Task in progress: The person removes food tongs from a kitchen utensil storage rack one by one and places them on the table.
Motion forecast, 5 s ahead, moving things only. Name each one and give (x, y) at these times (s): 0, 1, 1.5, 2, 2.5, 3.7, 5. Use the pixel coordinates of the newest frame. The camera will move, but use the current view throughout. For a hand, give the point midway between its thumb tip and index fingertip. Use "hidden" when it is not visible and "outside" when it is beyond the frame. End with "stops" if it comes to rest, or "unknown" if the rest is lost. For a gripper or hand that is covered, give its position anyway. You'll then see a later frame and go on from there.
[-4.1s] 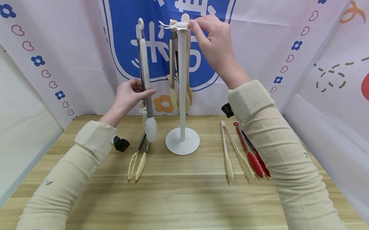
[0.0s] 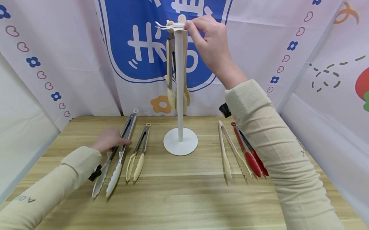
long steel tongs with white tips: (120, 149) (120, 155) (120, 156) (120, 156) (122, 159) stops
left hand: (120, 143) (121, 148) (121, 149) (122, 150) (123, 134) (153, 84) (165, 81)
right hand: (181, 27) (182, 27) (181, 26) (181, 26) (181, 26) (181, 28) (190, 25)

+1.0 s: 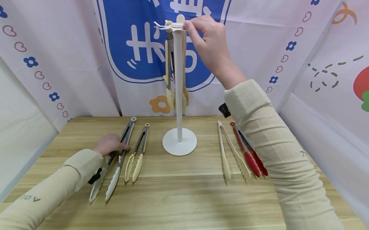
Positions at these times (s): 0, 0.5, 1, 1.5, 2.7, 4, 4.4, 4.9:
left hand: (119, 149) (120, 150) (120, 150) (122, 134) (151, 85) (164, 81) (166, 83) (167, 85)
right hand: (180, 27) (180, 26) (180, 26) (179, 26) (180, 28) (189, 25) (193, 23) (192, 26)

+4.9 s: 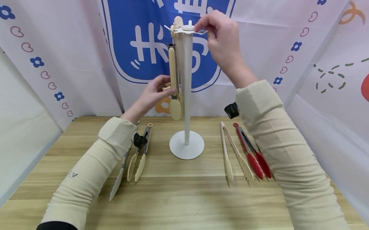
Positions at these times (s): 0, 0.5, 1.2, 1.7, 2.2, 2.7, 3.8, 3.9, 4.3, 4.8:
steel tongs with cream-yellow grips and tips: (174, 75) (173, 75) (173, 75) (171, 74) (169, 72) (163, 72) (148, 85) (147, 86) (142, 92) (132, 101)
left hand: (170, 85) (171, 86) (171, 86) (170, 85) (167, 83) (160, 84) (146, 94) (145, 94) (138, 99) (128, 104)

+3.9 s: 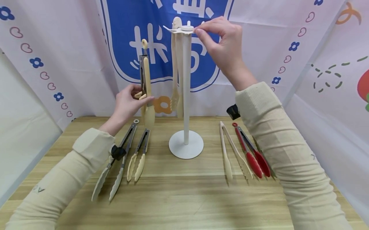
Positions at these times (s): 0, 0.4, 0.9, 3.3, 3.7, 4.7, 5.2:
steel tongs with cream-yellow grips and tips: (146, 86) (142, 92) (131, 100) (102, 137) (101, 141) (103, 148) (104, 151)
left hand: (144, 94) (138, 99) (128, 104) (100, 138) (99, 143) (100, 148) (101, 150)

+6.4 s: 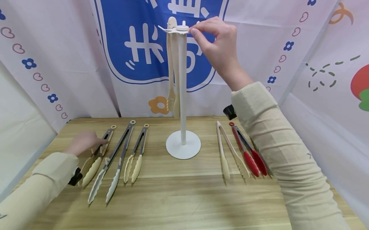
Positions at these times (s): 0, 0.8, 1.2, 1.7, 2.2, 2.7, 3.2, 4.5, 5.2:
beige plastic serrated tongs: (174, 68) (174, 68) (174, 68) (174, 68) (174, 68) (174, 68) (173, 67) (172, 66) (167, 62)
left hand: (100, 144) (131, 112) (141, 101) (150, 88) (159, 78) (164, 74) (168, 73) (168, 73) (164, 69)

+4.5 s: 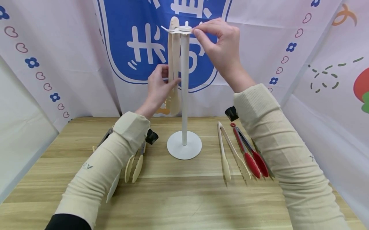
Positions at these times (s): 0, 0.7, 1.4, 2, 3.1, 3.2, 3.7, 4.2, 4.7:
beige plastic serrated tongs: (174, 67) (170, 63) (159, 69) (151, 79) (132, 89) (130, 90) (121, 96) (107, 101) (96, 107)
left hand: (171, 73) (166, 69) (156, 75) (148, 83) (130, 93) (128, 94) (118, 98) (105, 101) (94, 105)

